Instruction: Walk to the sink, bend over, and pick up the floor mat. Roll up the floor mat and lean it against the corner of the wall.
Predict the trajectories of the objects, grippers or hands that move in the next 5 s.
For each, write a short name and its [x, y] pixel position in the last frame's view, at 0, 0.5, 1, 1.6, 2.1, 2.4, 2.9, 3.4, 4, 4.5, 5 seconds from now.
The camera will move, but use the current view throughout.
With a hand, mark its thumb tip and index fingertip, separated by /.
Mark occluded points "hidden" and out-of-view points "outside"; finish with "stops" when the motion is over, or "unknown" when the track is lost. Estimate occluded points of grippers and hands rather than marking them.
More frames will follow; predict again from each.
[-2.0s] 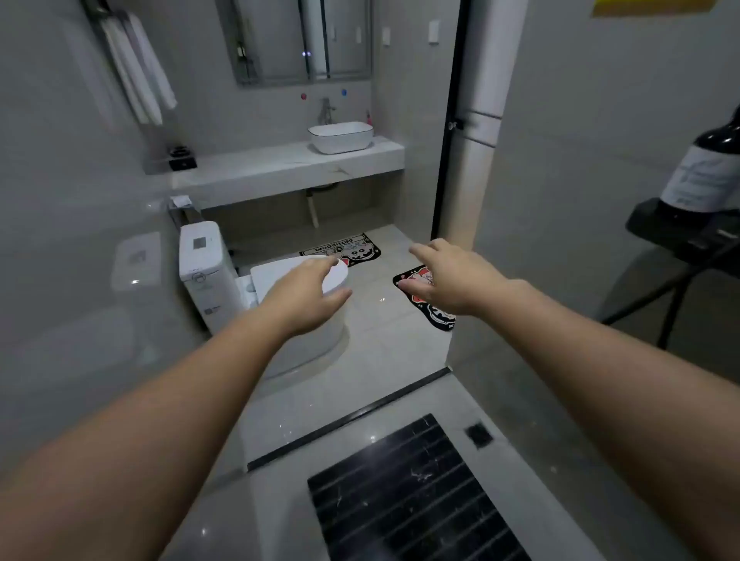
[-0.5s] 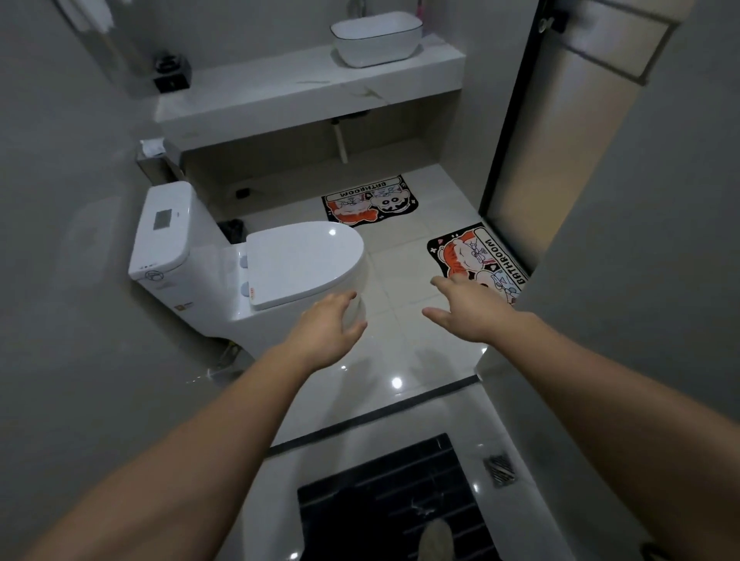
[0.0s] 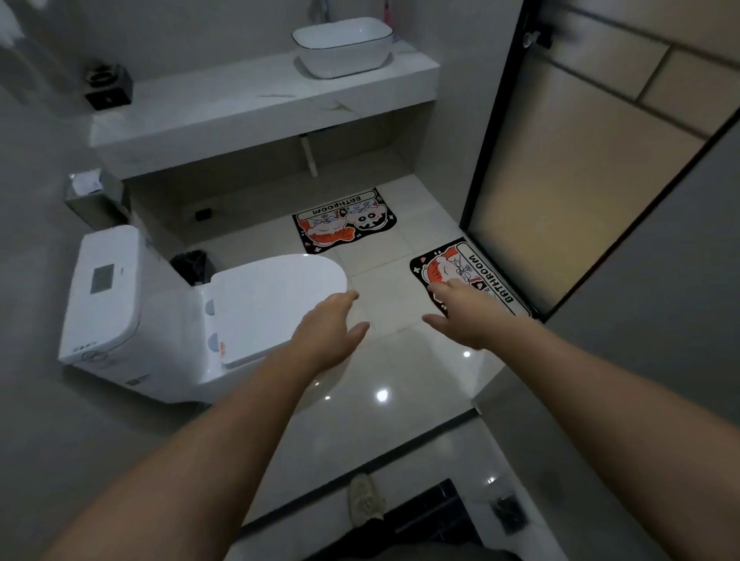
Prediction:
left hand: [367, 318]/[355, 286] [366, 259]/[358, 237] [375, 210]/[364, 193] [345, 172]/[337, 160] [341, 152]/[336, 142] [348, 137]/[341, 129] [342, 123]/[334, 118] [313, 115]/[310, 112] [317, 141]/[316, 140] [331, 193]/[330, 190] [346, 206]/[348, 201]
right hand: [423, 314]/[430, 281] [420, 253]/[425, 232] [423, 201]/[424, 187] [397, 167]/[398, 157] [388, 142]/[390, 134] [394, 128]/[395, 123] [390, 109]/[389, 107] [352, 109]/[354, 109] [351, 137]/[352, 139] [358, 189]/[358, 190] [380, 210]/[385, 203]

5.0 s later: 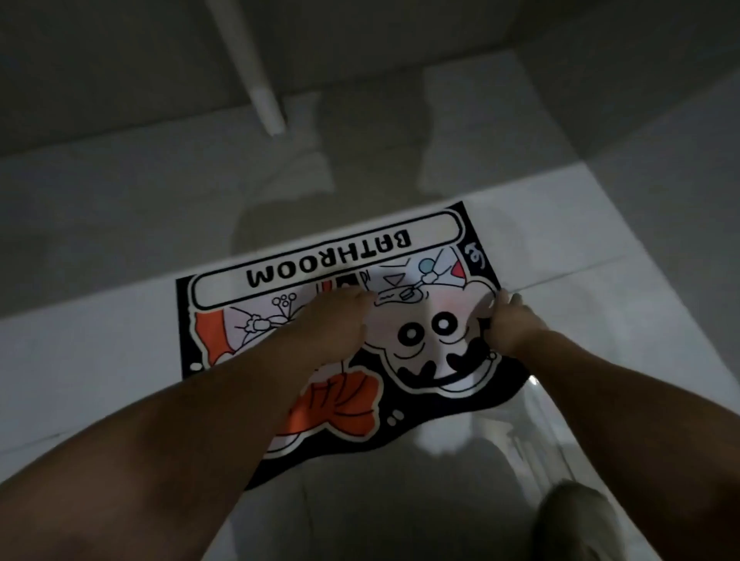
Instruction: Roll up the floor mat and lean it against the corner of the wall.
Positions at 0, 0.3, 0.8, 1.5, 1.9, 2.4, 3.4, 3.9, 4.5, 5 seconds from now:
cartoon-print bathroom mat: [350, 352] [353, 351] [382, 339] [461, 322] [438, 287] [434, 283] [419, 290] [419, 288] [421, 289] [411, 270]
left hand: [364, 320]/[375, 287] [373, 310]/[387, 276] [416, 260]/[422, 207] [420, 237]/[428, 207] [366, 138]/[383, 136] [349, 179]/[382, 161] [355, 177]/[373, 159] [380, 177]/[379, 164] [402, 181]/[391, 168] [391, 203]/[383, 158]
right hand: [490, 331]/[508, 293] [480, 324]/[496, 326] [514, 273]/[491, 229] [516, 195]/[455, 154] [540, 117]/[507, 82] [540, 168]/[508, 146] [524, 185]/[530, 168] [514, 180]/[509, 165] [484, 190]/[469, 149] [455, 199]/[479, 161]

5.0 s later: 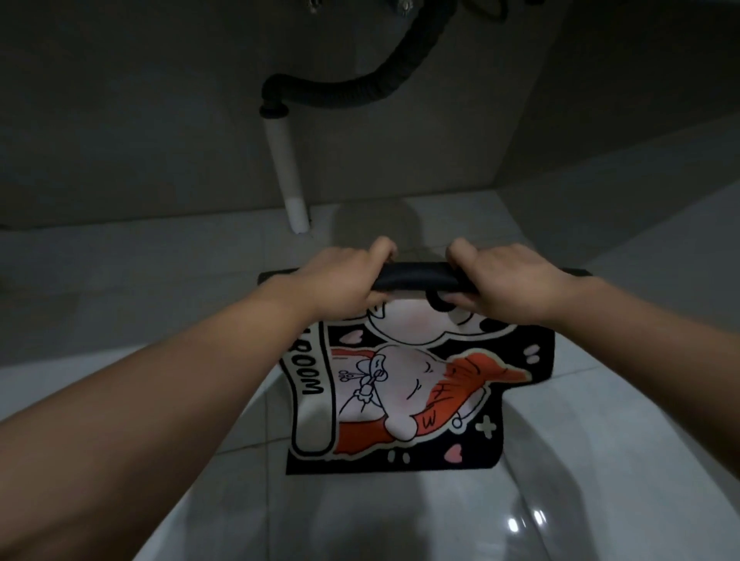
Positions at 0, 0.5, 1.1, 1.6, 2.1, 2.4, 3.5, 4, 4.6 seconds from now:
cartoon-print bathroom mat: [405, 350] [395, 343] [391, 329] [401, 334] [388, 308] [395, 320] [386, 298] [402, 296] [398, 303]
left hand: [391, 293]/[388, 258] [380, 293]/[383, 272] [376, 293]/[383, 279] [374, 320]/[384, 305] [383, 307]/[382, 273] [369, 325]/[380, 301] [368, 298]/[377, 260] [387, 316]/[384, 283] [393, 330]/[387, 272]
right hand: [442, 293]/[460, 267] [447, 293]/[451, 274] [433, 324]/[436, 295] [435, 294]/[430, 283] [418, 314]/[417, 298] [430, 297]/[409, 279] [417, 321]/[410, 286] [436, 294]/[425, 263] [427, 307]/[424, 280]

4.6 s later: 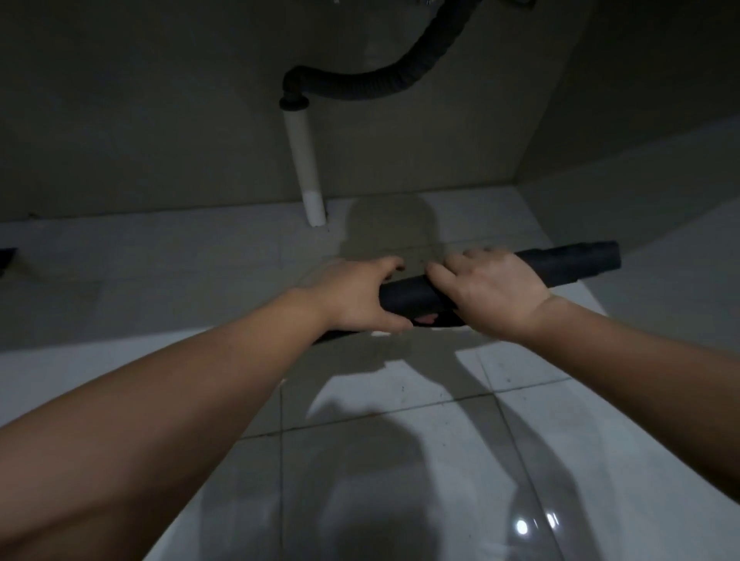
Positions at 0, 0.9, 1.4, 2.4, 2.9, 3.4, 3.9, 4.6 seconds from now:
cartoon-print bathroom mat: [416, 296] [418, 298] [424, 304] [463, 274] [438, 304] [441, 269] [416, 300] [392, 287]
left hand: [411, 323]/[405, 265] [401, 313]/[398, 285] [408, 336]/[398, 307] [451, 321]/[436, 286] [462, 327]/[437, 290] [464, 287]/[433, 245] [448, 289]/[421, 252] [433, 259]/[405, 221]
right hand: [446, 301]/[444, 273] [448, 315]/[437, 282] [457, 303]/[441, 281] [561, 155]/[573, 136] [440, 206]/[427, 177] [461, 156]/[446, 148] [440, 218]/[425, 190] [462, 149]/[446, 182]

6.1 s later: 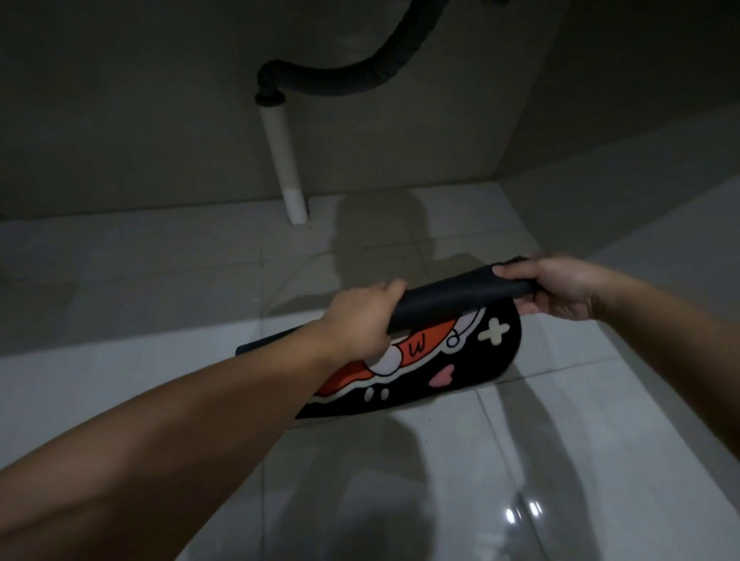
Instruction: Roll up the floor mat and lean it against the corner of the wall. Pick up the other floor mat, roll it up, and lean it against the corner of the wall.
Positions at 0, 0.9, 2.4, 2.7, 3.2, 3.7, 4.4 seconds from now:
cartoon-print bathroom mat: [410, 330] [452, 353] [633, 257] [606, 258] [591, 255] [591, 254] [598, 260]
left hand: [390, 337]/[402, 291] [409, 366]/[436, 330] [579, 268]/[552, 270] [588, 276]/[552, 268] [566, 286]/[549, 273] [574, 295]/[561, 291] [712, 445]/[714, 440]
right hand: [492, 272]/[486, 277] [517, 360]/[493, 335] [615, 311]/[620, 298] [587, 306]/[589, 300] [578, 312]/[580, 278] [591, 319]/[589, 298] outside

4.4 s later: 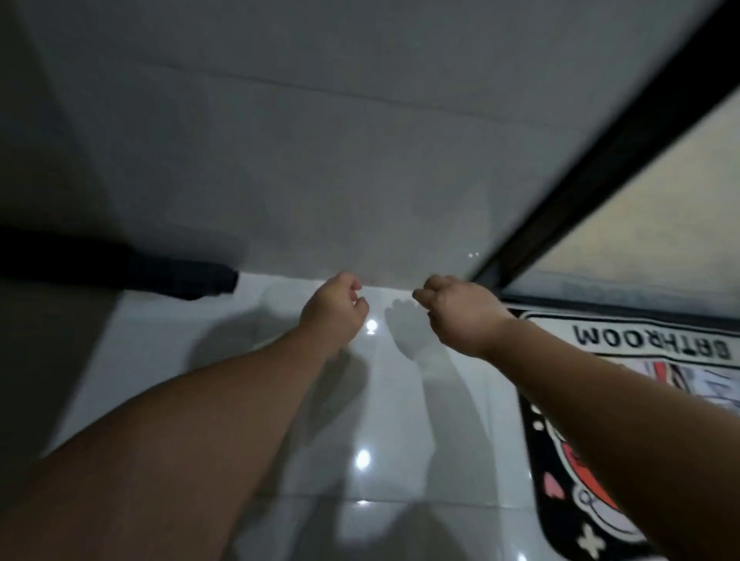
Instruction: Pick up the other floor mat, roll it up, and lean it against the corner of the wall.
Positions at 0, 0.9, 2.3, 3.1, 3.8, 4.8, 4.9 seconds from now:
cartoon-print bathroom mat: [642, 434] [642, 434] [658, 457] outside outside outside outside
left hand: [361, 297]/[358, 289] outside outside outside outside outside outside
right hand: [434, 309]/[419, 298] outside outside outside outside outside outside

